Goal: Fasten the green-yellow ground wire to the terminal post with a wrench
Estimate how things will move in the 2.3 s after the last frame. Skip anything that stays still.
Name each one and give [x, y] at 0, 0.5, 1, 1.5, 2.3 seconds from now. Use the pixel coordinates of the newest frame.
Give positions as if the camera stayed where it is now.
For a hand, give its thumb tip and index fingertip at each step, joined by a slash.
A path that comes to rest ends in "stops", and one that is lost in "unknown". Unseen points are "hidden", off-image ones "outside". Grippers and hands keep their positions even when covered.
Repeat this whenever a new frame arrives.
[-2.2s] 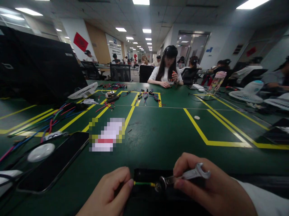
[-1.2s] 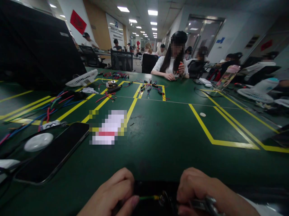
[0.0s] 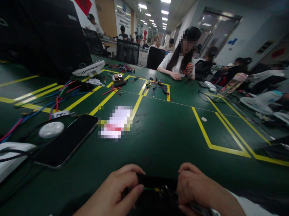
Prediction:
silver wrench: [193, 206] [190, 205] [186, 211] [186, 205] [186, 200]
right hand: [182, 201]/[185, 212] [181, 202]/[182, 212] [170, 205]/[178, 213] [173, 202]/[178, 213] [180, 197]/[178, 200]

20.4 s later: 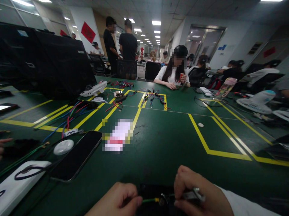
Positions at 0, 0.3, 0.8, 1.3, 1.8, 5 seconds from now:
silver wrench: [186, 196] [189, 206] [185, 204] [183, 193] [187, 205] hidden
right hand: [180, 202]/[182, 202] [179, 206]/[185, 208] [178, 204]/[180, 208] [176, 203]/[177, 201] [173, 210]/[179, 209] [166, 215]/[178, 212]

